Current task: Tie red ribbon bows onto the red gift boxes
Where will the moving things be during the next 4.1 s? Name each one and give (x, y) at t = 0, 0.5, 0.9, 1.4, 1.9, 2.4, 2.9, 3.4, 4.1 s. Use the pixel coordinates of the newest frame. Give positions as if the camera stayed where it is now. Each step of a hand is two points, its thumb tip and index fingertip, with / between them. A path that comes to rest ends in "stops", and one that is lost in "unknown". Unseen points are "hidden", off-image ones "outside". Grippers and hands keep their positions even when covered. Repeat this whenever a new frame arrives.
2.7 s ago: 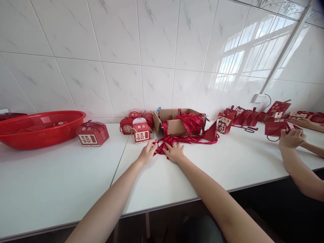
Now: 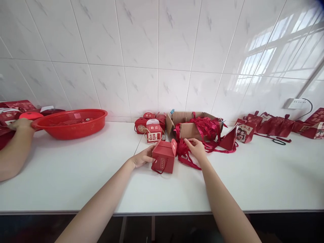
red gift box with cord handle: (164, 157) (164, 157) (164, 156) (163, 156) (163, 157) (163, 157) (166, 158) (166, 159) (168, 162)
right hand: (185, 140)/(186, 143) (186, 141)/(187, 149) (193, 147)/(194, 152) (191, 142)/(189, 144) (185, 144)/(184, 145) (188, 143)/(185, 145) (186, 144)/(185, 146) (185, 148)/(185, 146) (182, 148)/(183, 145)

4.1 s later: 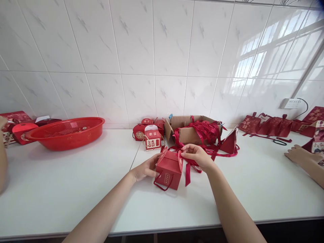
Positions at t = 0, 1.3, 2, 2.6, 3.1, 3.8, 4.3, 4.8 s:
red gift box with cord handle: (169, 170) (172, 180) (172, 181) (172, 181) (172, 181) (167, 184) stops
red satin ribbon: (188, 161) (190, 156) (185, 166) (184, 166) (183, 166) (172, 165) (165, 162) (172, 161)
left hand: (159, 176)/(167, 154) (160, 189)/(173, 162) (161, 158)/(154, 163) (161, 158)/(153, 162) (161, 157)/(155, 161) (143, 144)/(139, 155) (133, 142)/(133, 145) (130, 115)/(129, 117)
right hand: (182, 155)/(183, 151) (211, 141)/(202, 134) (183, 148)/(173, 157) (182, 148)/(170, 156) (180, 150)/(168, 156) (185, 145)/(174, 149) (217, 169)/(220, 189) (199, 168)/(197, 178)

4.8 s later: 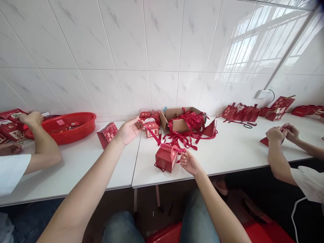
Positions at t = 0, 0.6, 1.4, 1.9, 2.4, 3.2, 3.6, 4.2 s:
red satin ribbon: (168, 145) (167, 145) (165, 143) (164, 143) (164, 144) (164, 142) (165, 132) (167, 132)
left hand: (139, 118)/(139, 120) (140, 117)/(138, 112) (152, 108)/(151, 107) (156, 108)/(155, 107) (159, 107)/(157, 108) (159, 107)/(157, 107) (169, 109)/(168, 108) (171, 114)/(168, 114)
right hand: (185, 148)/(183, 154) (190, 127)/(189, 127) (176, 114)/(171, 112) (175, 111)/(170, 112) (173, 110)/(168, 113) (173, 110)/(168, 113) (168, 112)/(167, 119) (170, 110)/(168, 118)

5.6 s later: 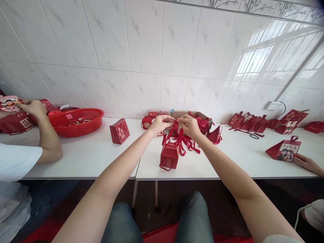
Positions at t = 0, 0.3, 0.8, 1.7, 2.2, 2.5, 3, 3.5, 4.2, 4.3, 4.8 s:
red satin ribbon: (174, 128) (173, 127) (174, 126) (174, 134) (171, 144) (171, 144) (170, 146) (170, 148) (170, 149) stops
left hand: (174, 124)/(175, 121) (175, 124)/(174, 122) (173, 123)/(175, 122) (153, 127)/(154, 127) (145, 137)/(143, 138) (143, 141)/(142, 142) (142, 147)/(141, 148) (143, 152)/(142, 153) stops
right hand: (178, 121)/(175, 123) (177, 122)/(173, 124) (179, 121)/(175, 120) (196, 132)/(192, 133) (204, 145)/(201, 151) (203, 151)/(200, 157) (203, 156)/(201, 161) (202, 160)/(201, 166) (202, 161)/(202, 167) (201, 161)/(202, 167) (204, 161)/(204, 167)

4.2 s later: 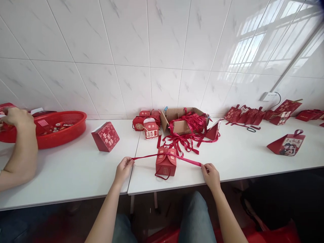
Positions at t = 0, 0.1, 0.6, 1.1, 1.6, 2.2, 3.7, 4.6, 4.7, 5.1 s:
left hand: (134, 160)/(132, 162) (133, 160)/(132, 163) (133, 159)/(131, 162) (131, 160)/(130, 162) (128, 159)/(127, 161) (132, 157)/(129, 151) (163, 157)/(161, 150) (164, 151)/(158, 157) stops
right hand: (202, 164)/(202, 170) (201, 165)/(202, 170) (204, 165)/(204, 170) (207, 165)/(206, 170) (211, 165)/(209, 169) (204, 158)/(206, 157) (168, 161)/(164, 152) (175, 154)/(180, 159) (174, 156)/(182, 162) (175, 158)/(182, 164)

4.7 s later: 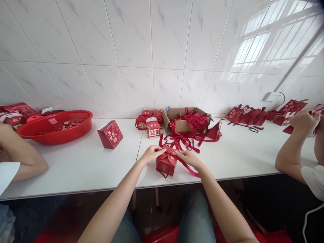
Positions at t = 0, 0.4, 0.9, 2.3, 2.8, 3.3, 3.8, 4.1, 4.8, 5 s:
left hand: (166, 149)/(161, 154) (166, 150)/(159, 153) (164, 150)/(156, 153) (172, 146)/(172, 147) (165, 152)/(161, 151) (163, 151)/(159, 156) (175, 145)/(176, 147) (169, 142)/(167, 145) (169, 153)/(168, 150) (170, 154)/(168, 149)
right hand: (175, 153)/(183, 159) (176, 155)/(183, 161) (177, 157)/(186, 162) (175, 153)/(174, 148) (172, 151)/(172, 154) (173, 151)/(176, 156) (172, 156)/(179, 160) (172, 153)/(179, 159) (173, 154)/(172, 150) (173, 154)/(171, 151)

